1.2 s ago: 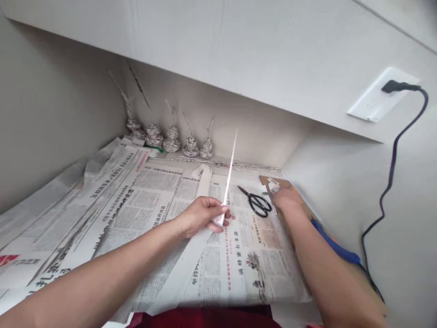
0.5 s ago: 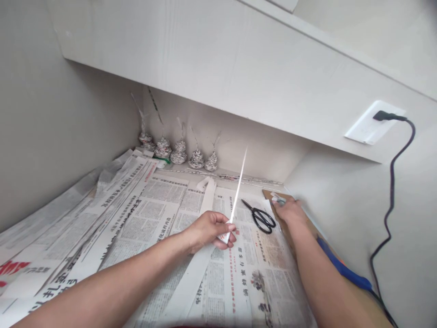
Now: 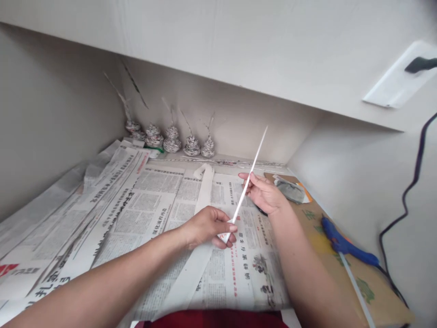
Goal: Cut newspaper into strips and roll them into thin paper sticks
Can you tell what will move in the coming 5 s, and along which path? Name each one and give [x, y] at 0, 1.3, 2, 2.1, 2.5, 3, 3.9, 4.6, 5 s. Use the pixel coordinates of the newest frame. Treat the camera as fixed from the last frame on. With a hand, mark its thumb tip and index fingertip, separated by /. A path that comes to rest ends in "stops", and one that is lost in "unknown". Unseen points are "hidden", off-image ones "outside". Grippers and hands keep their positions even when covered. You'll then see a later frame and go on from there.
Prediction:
rolled white newspaper stick with trailing strip: [244, 193] [212, 176] [237, 186] [238, 184] [238, 184] [241, 184] [252, 194] [254, 193] [254, 191]
left hand: [240, 229]/[235, 233] [219, 189]/[222, 191] [239, 223]/[232, 229] [237, 223]/[231, 229] [235, 222]/[230, 227] [237, 224]/[231, 230] [239, 241]/[233, 243] [239, 244]/[237, 245] [239, 244]/[238, 244]
right hand: [249, 173]/[241, 175] [230, 190]/[204, 234] [231, 189]/[225, 198] [230, 191]/[227, 200] [227, 196]/[231, 206] [235, 184]/[231, 198] [260, 171]/[259, 177] stops

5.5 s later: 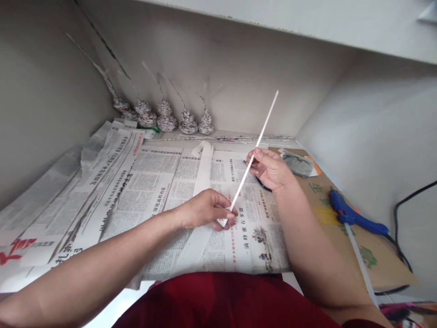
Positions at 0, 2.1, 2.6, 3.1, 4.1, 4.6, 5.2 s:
rolled white newspaper stick with trailing strip: [251, 160] [244, 160] [243, 158] [241, 158] [255, 152] [251, 157] [254, 153]
left hand: [238, 218]/[239, 217] [236, 208]/[238, 209] [237, 207]/[238, 208] [237, 205]/[238, 206] [238, 216]/[241, 215] [237, 215]/[241, 215] [235, 213]/[239, 213]
right hand: [254, 150]/[253, 155] [294, 151]/[297, 159] [298, 161]/[299, 159] [273, 144]/[271, 150] [250, 151]/[253, 161] [249, 154]/[244, 158] [249, 150]/[244, 163]

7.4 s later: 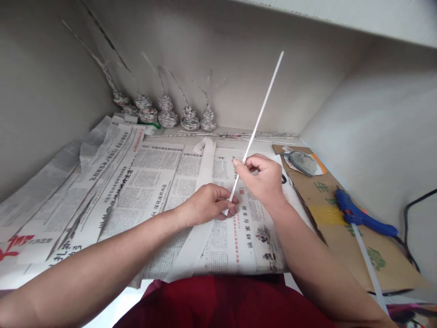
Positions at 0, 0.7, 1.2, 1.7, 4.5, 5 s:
rolled white newspaper stick with trailing strip: [253, 137] [242, 141] [243, 139] [239, 143] stops
right hand: [237, 160]/[244, 175] [236, 167]/[233, 172] [234, 167]/[235, 173] [231, 172]/[229, 177] unknown

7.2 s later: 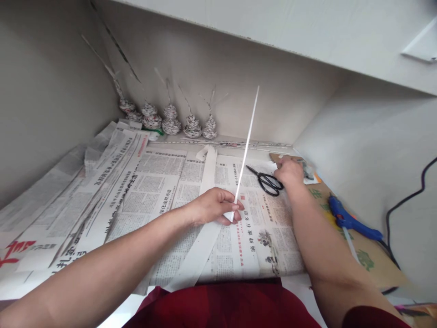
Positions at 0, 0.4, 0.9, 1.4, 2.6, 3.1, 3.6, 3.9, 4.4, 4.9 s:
rolled white newspaper stick with trailing strip: [245, 155] [244, 156] [245, 158] [244, 156] [248, 141] [248, 135] [254, 136] [251, 135] [249, 143] [253, 140]
right hand: [279, 172]/[281, 162] [282, 169]/[277, 166] [280, 166]/[282, 160] [258, 160]/[255, 163] [237, 179]/[235, 183] [238, 180]/[234, 181] [238, 180]/[234, 180] [238, 181]/[234, 181] [241, 177]/[235, 181] [239, 180]/[235, 181]

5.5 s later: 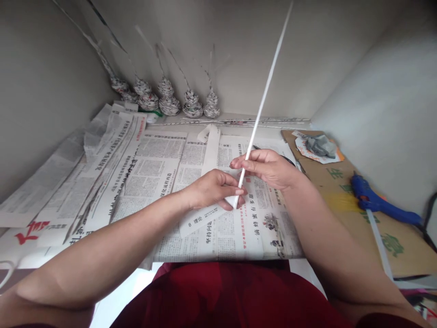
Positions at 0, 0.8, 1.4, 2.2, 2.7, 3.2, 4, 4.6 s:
rolled white newspaper stick with trailing strip: [260, 109] [250, 120] [213, 91] [248, 101] [254, 101] [253, 110] [264, 107] [262, 103]
left hand: [247, 192]/[248, 198] [248, 188]/[247, 194] [235, 167]/[233, 171] [248, 193]/[246, 196] [247, 197]/[246, 198] [249, 198]/[247, 200] [247, 201]/[246, 201] [244, 202]/[245, 200]
right hand: [239, 164]/[234, 164] [243, 156]/[235, 161] [231, 189]/[235, 192] [238, 161]/[233, 168] [242, 161]/[240, 165] [242, 161]/[236, 164] [243, 161]/[237, 163] [247, 154]/[241, 161]

